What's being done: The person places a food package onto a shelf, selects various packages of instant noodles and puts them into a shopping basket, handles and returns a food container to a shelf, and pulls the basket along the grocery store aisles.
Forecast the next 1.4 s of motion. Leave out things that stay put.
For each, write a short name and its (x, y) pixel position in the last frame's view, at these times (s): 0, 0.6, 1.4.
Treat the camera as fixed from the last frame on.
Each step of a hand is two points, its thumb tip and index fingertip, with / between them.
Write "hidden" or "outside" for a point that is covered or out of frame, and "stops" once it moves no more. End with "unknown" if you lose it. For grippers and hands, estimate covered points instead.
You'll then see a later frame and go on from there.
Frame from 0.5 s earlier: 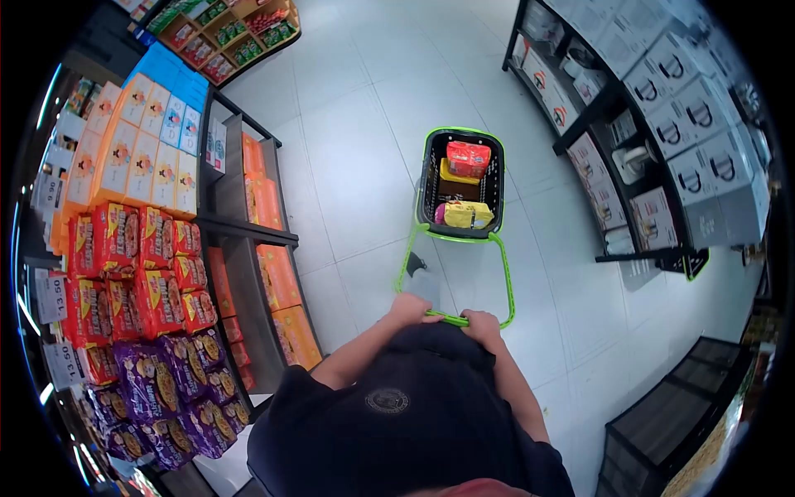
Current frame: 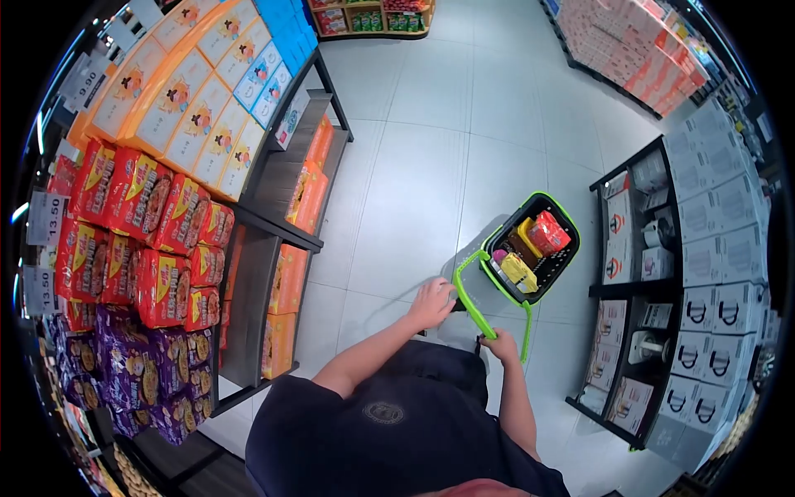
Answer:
black wheeled shopping basket with green handle: (528, 251) (554, 150) (521, 101)
left hand: (453, 302)/(449, 294) (388, 245)/(383, 252) (358, 71)/(358, 74)
right hand: (482, 341)/(485, 337) (503, 174)/(505, 173) (479, 115)/(481, 118)

